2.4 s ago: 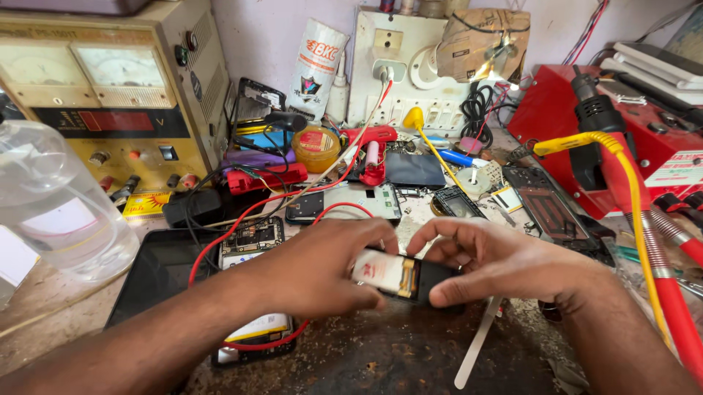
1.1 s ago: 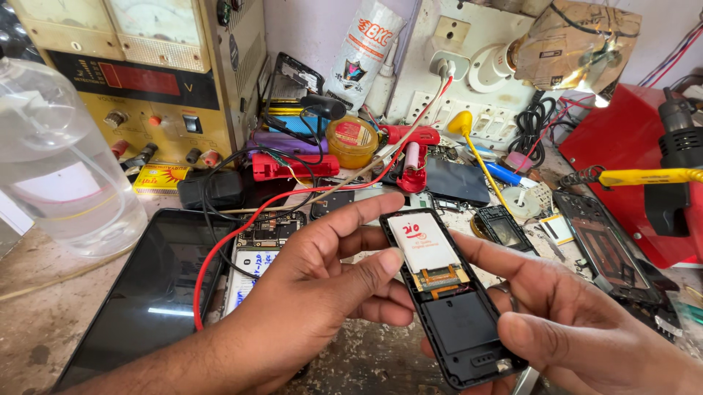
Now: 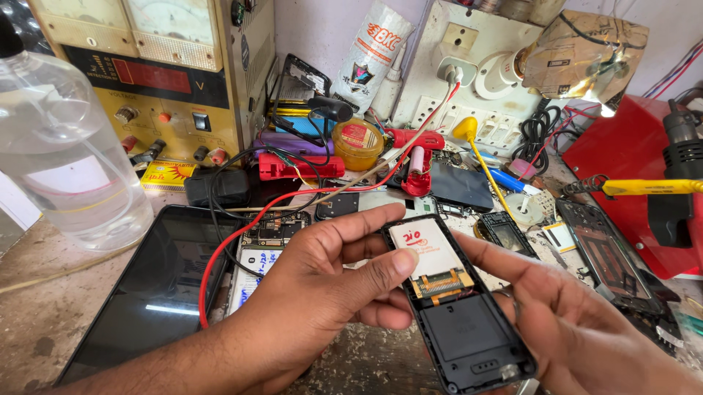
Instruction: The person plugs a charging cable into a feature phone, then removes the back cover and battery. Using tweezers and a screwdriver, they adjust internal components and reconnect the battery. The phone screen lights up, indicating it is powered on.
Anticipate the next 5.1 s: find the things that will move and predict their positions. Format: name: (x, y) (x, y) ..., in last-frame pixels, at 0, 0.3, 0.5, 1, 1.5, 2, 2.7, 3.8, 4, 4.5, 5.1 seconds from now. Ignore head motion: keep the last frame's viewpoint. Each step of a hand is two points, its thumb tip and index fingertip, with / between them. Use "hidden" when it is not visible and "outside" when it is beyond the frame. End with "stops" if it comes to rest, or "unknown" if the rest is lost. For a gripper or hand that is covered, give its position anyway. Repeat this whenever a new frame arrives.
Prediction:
black feature phone with white battery: (455, 301) (448, 316) (444, 309) (418, 308) (413, 302) (416, 307) (414, 311) (413, 315) stops
metal tweezers: (527, 387) (527, 387) (527, 387) outside (574, 242) (565, 311) (558, 314) (557, 317) stops
left hand: (405, 258)/(408, 214) (413, 280)/(416, 225) (414, 285)/(411, 215) (399, 285)/(404, 235) (397, 303)/(395, 236) (392, 298)/(395, 246) stops
right hand: (519, 290)/(463, 249) (488, 293)/(475, 267) (488, 292)/(456, 247) outside/(517, 384) (553, 262)/(579, 225) (513, 321)/(531, 294) (510, 323)/(526, 299) (508, 327)/(522, 305) (507, 326)/(521, 303) (510, 326)/(523, 304) (512, 327)/(526, 309)

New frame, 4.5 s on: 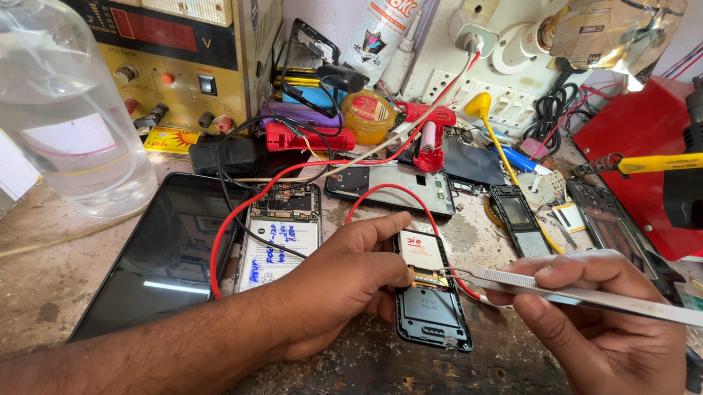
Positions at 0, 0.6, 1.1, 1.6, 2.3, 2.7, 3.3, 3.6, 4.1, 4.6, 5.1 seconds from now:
metal tweezers: (577, 296) (575, 296) (574, 295) (572, 296) (575, 304) (572, 302) (571, 300) (571, 298) (571, 297) (621, 253) (506, 255)
left hand: (408, 272)/(415, 224) (410, 272)/(414, 222) (408, 272)/(420, 222) (413, 271)/(440, 239) (408, 272)/(419, 224) (410, 271)/(426, 227) (408, 273)/(417, 223) (408, 273)/(415, 223) (407, 273)/(417, 223) (414, 297)/(415, 211) (419, 286)/(417, 202)
right hand: (529, 299)/(545, 278) (532, 300)/(547, 283) (529, 302)/(544, 281) (532, 301)/(545, 281) (528, 303)/(543, 287) (531, 303)/(545, 284) (533, 303)/(550, 285) (534, 305)/(549, 284) (533, 305)/(548, 283) (605, 247)/(566, 260) (507, 269)/(525, 254)

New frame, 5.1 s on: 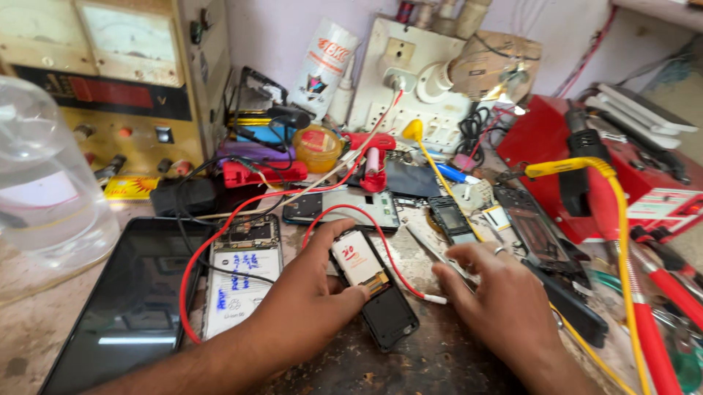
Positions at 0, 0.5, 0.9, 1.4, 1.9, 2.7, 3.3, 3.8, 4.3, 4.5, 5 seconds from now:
yellow soldering iron: (551, 168) (548, 162) (526, 208) (562, 206) (557, 216) (568, 252) (537, 279) (532, 282) stops
right hand: (442, 270)/(456, 255) (524, 167)/(543, 159) (508, 206)/(507, 189) (532, 203)/(541, 179) (526, 213)/(529, 207) (554, 243)/(553, 238) (507, 280)/(512, 260) (504, 284)/(508, 263) stops

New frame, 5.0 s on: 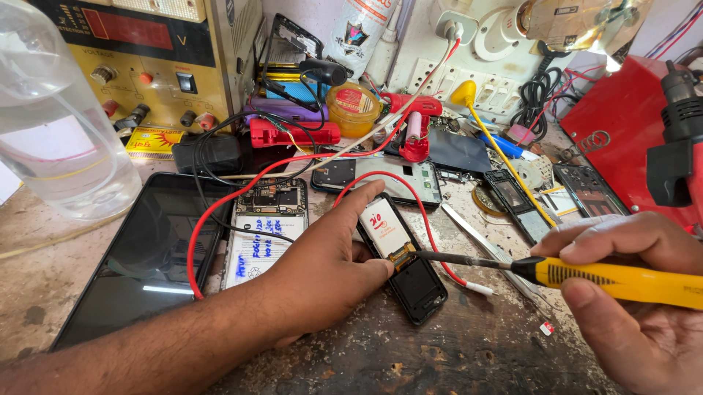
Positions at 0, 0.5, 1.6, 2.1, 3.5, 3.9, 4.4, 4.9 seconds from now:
yellow soldering iron: (607, 279) (612, 280) (607, 281) (606, 282) (613, 283) (628, 233) (646, 209) (610, 233)
right hand: (571, 278)/(581, 253) (582, 279)/(590, 256) (570, 280)/(583, 257) (571, 281)/(584, 258) (583, 279)/(596, 254) (654, 224)/(642, 236) (664, 217)/(647, 215) (624, 218)/(608, 237)

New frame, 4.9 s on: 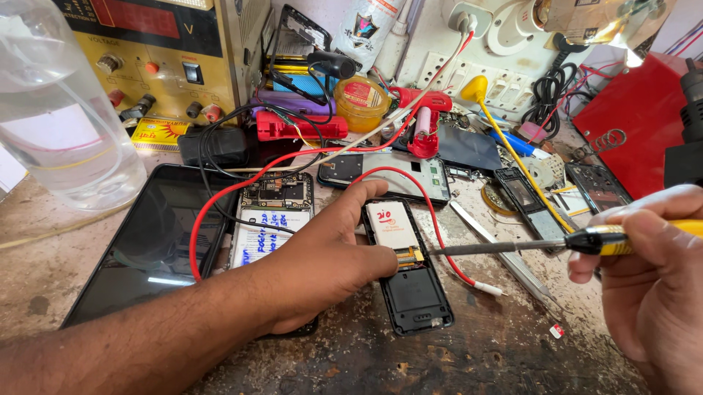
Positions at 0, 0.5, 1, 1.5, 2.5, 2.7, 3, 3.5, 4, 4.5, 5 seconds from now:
yellow soldering iron: (631, 236) (618, 241) (612, 242) (609, 242) (607, 243) (620, 243) (612, 244) stops
right hand: (646, 220)/(628, 239) (621, 220)/(620, 235) (615, 221)/(615, 238) (612, 220)/(612, 236) (614, 224)/(615, 235) (629, 220)/(617, 234) (617, 221)/(610, 234) stops

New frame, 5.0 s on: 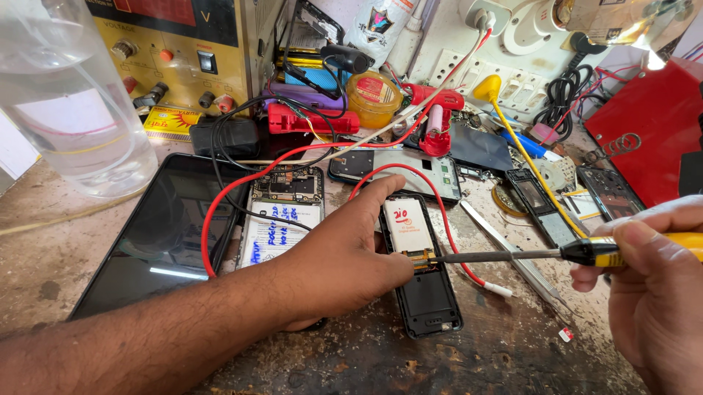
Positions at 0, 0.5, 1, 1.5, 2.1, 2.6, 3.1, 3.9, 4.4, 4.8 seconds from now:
black feature phone with white battery: (420, 263) (420, 264) (419, 265) (419, 265) (421, 266) (428, 266) (437, 266) (430, 225) (429, 216) (431, 232)
yellow soldering iron: (636, 250) (636, 249) (635, 249) (634, 250) (668, 235) outside outside stops
left hand: (406, 270)/(401, 185) (403, 270)/(401, 187) (406, 270)/(402, 184) (404, 270)/(401, 187) (406, 272)/(403, 188) (414, 278)/(417, 190) (425, 297)/(434, 180) (439, 261)/(431, 142) (404, 225)/(421, 177) (398, 248)/(418, 218)
right hand: (637, 229)/(628, 240) (638, 227)/(626, 241) (636, 226)/(622, 240) (635, 229)/(621, 242) (692, 244)/(667, 255) outside (618, 154)/(654, 143) (425, 312)/(438, 210) (448, 276)/(481, 180) (470, 273)/(489, 175)

